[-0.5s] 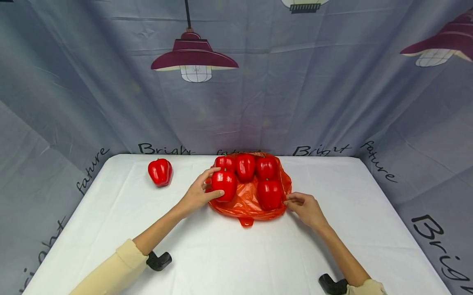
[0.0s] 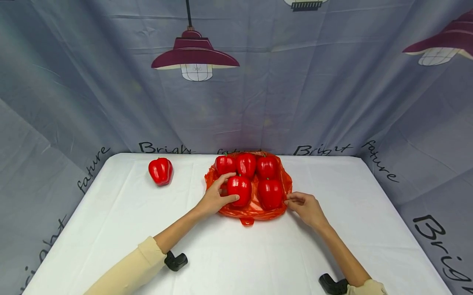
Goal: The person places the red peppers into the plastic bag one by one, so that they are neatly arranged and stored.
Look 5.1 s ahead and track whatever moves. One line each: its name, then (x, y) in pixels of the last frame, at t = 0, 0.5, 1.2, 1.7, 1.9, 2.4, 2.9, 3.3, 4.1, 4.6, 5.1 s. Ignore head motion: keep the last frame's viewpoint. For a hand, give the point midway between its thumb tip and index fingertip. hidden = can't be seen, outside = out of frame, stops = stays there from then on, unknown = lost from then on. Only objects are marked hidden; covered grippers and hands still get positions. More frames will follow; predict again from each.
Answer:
left hand: (244, 185) (250, 188) (251, 186) (252, 185) (252, 185) (245, 183) (219, 174) (192, 166) (156, 160) (157, 163) (159, 165)

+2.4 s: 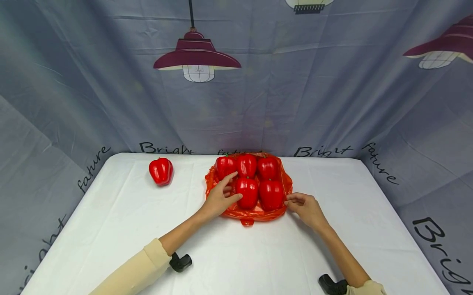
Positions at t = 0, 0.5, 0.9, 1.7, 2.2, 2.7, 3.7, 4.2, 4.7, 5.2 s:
red bell pepper: (161, 171) (161, 171) (161, 171) (161, 171) (161, 171) (161, 171) (162, 172) (182, 172) (210, 180) (220, 190)
left hand: (246, 184) (220, 175) (192, 166) (157, 161) (158, 163) (160, 165) (168, 167) (188, 168) (217, 176) (228, 185)

